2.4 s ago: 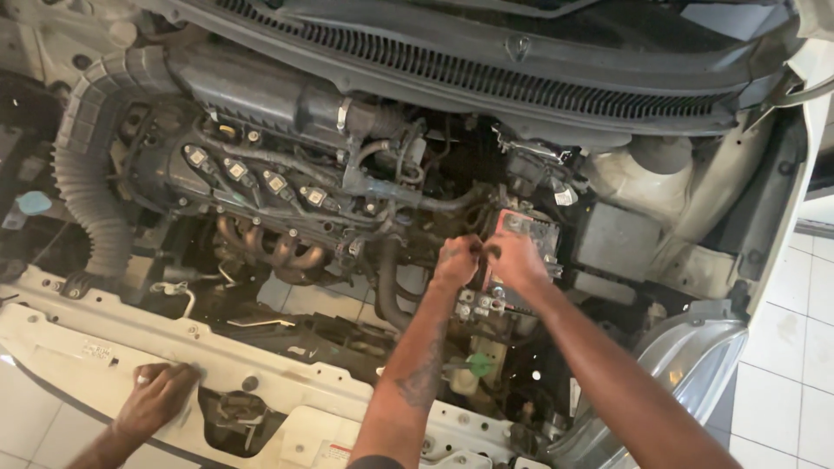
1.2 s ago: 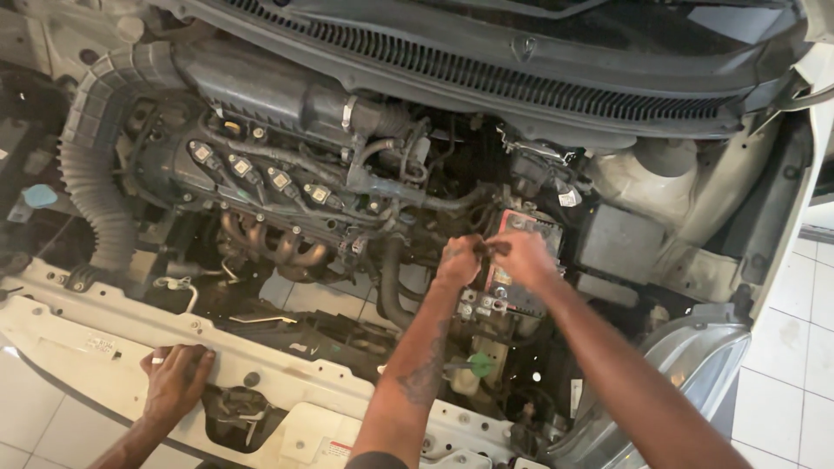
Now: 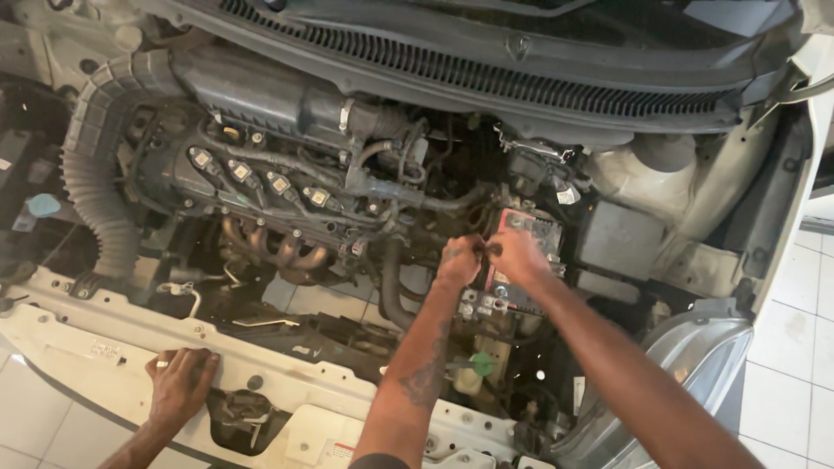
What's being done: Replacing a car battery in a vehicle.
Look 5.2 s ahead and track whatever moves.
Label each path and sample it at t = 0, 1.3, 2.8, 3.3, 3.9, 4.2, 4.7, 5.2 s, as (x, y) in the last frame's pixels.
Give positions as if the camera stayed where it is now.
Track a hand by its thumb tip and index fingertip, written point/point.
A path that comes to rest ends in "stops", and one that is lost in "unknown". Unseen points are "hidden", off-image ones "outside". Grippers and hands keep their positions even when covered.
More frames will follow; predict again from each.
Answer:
battery hold-down bracket with hooked rods: (493, 248) (493, 250) (513, 263) (516, 261) (524, 272) (538, 290) (572, 307) (702, 439)
left hand: (480, 251)/(483, 246) (479, 253)/(482, 250) (476, 260)/(478, 253) (476, 273)/(478, 255) (507, 265)/(518, 255) (542, 290)/(555, 289) (600, 326)/(609, 315) outside/(722, 406)
right hand: (489, 251)/(488, 247) (486, 253)/(485, 243) (546, 263)/(547, 250) (551, 272)/(552, 255) (541, 306)/(553, 280) (525, 328)/(532, 322) (520, 333)/(523, 316) (661, 468)/(631, 434)

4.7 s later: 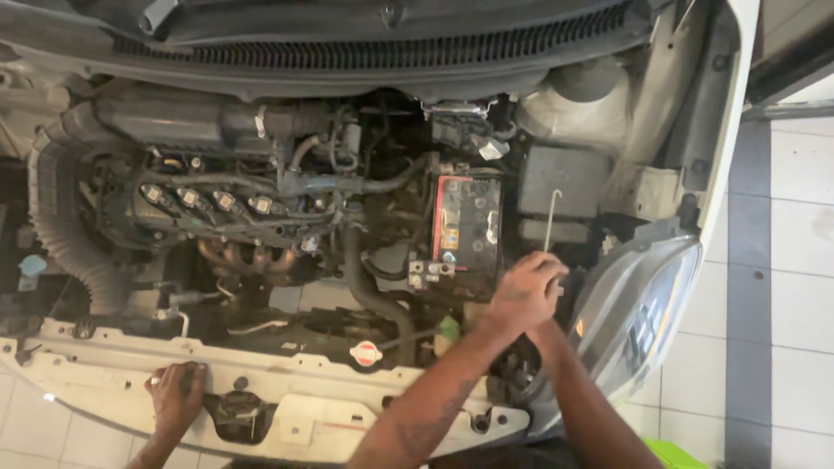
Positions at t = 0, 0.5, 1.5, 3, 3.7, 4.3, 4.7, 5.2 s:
black car battery with red handle: (468, 224) (468, 224) (468, 224) (468, 224) (468, 224) (426, 246) (426, 249) (438, 247)
battery hold-down bracket with hooked rods: (549, 267) (639, 387) outside outside hidden hidden hidden hidden
positive battery cable clamp: (429, 272) (429, 272) hidden hidden (386, 322) hidden hidden hidden
left hand: (555, 284)/(562, 272) outside/(619, 353) outside outside (431, 314)/(414, 309) (418, 307)/(386, 292) (423, 304)/(382, 290) (424, 300)/(388, 291)
right hand: (514, 301)/(515, 284) (622, 420)/(593, 390) outside outside (582, 346)/(569, 326) (412, 254)/(391, 250) (423, 265)/(392, 255) (442, 257)/(419, 247)

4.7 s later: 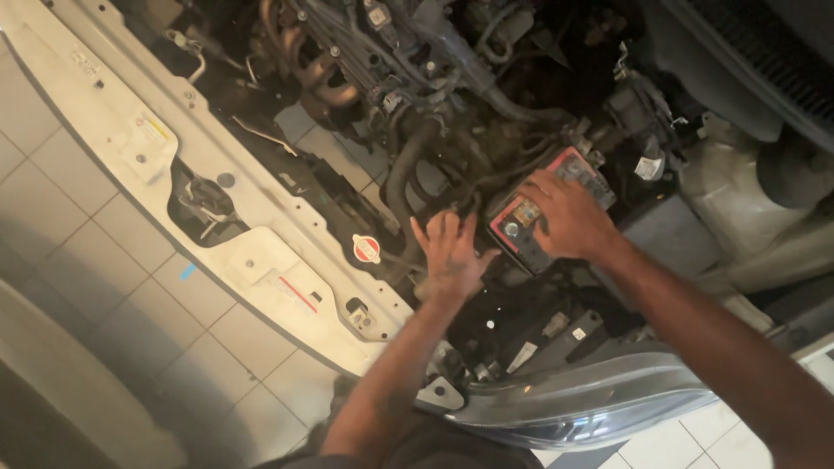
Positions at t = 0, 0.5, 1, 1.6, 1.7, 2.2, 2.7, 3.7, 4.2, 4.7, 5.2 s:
black car battery with red handle: (550, 211) (556, 217) (553, 205) (557, 238) (560, 259) (546, 257) (542, 261) (529, 267) (532, 267) (532, 271) (532, 275)
negative battery cable clamp: (577, 135) (577, 135) (577, 135) (577, 135) (577, 135) (577, 135) (577, 135) (545, 192) (547, 189) (559, 194) (552, 200)
left hand: (497, 259)/(473, 213) (500, 256)/(476, 219) (493, 255)/(469, 208) (502, 302)/(473, 255) (506, 312)/(475, 260) (494, 313)/(476, 249) (517, 215)/(509, 212) (532, 203)/(526, 194) (531, 199)/(521, 188) (543, 194)/(528, 187) (541, 192)/(535, 173)
right hand: (539, 225)/(519, 189) (553, 231)/(540, 203) (557, 240)/(564, 227) (577, 276)/(577, 269) (583, 289)/(579, 282) (552, 288)/(557, 285) (549, 294)/(551, 290) (546, 298)/(550, 297) (541, 303)/(546, 298) (534, 317)/(546, 306) (536, 310)/(540, 301)

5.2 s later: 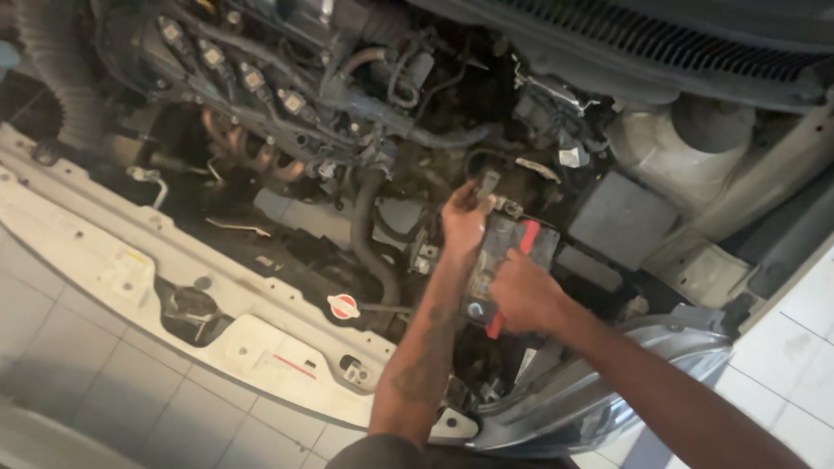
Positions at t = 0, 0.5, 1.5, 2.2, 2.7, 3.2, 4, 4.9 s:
black car battery with red handle: (511, 274) (517, 244) (460, 392) outside outside outside outside outside
negative battery cable clamp: (499, 201) (504, 166) (502, 165) (502, 165) hidden hidden hidden hidden
left hand: (491, 194)/(481, 177) (496, 179)/(480, 167) (476, 359)/(454, 326) outside outside outside (571, 444)/(575, 437) (565, 455)/(581, 451)
right hand: (509, 316)/(511, 306) (512, 316)/(510, 307) (516, 338)/(506, 329) outside outside outside (562, 458)/(561, 455) outside

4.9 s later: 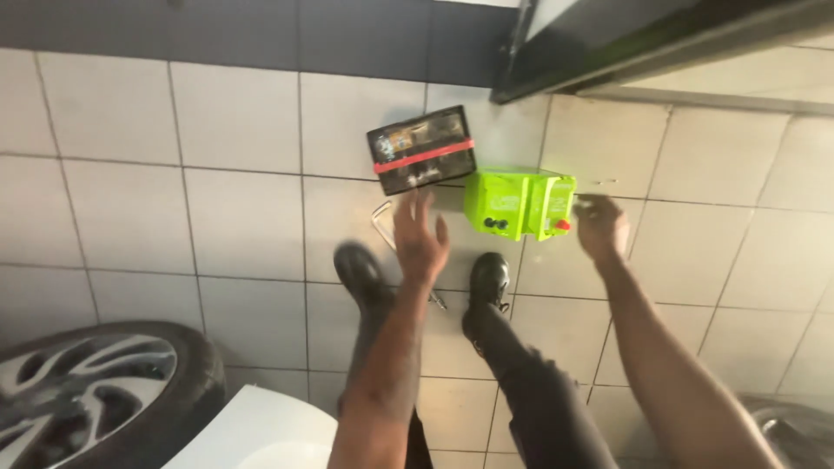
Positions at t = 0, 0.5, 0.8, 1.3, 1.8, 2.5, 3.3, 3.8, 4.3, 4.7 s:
small black terminal cap: (490, 223) (490, 223) (499, 211) (503, 230) (508, 249) (495, 306) (463, 311) (491, 307) (566, 228) (551, 179)
left hand: (442, 219)/(427, 193) (483, 232)/(471, 219) (460, 233)/(448, 222) (465, 224)/(426, 195) (463, 300)/(445, 286) (489, 303)/(489, 289) (474, 309)/(471, 300) (484, 300)/(488, 299) (483, 295)/(488, 295) (492, 302)/(497, 301)
right hand: (573, 209)/(576, 198) (512, 222)/(523, 201) (476, 213)/(493, 219) (489, 227)/(496, 227) (510, 253)/(515, 246) (497, 304)/(495, 289) (497, 249)/(502, 207) (510, 320)/(494, 288) (570, 231)/(562, 220) (547, 182)/(552, 171)

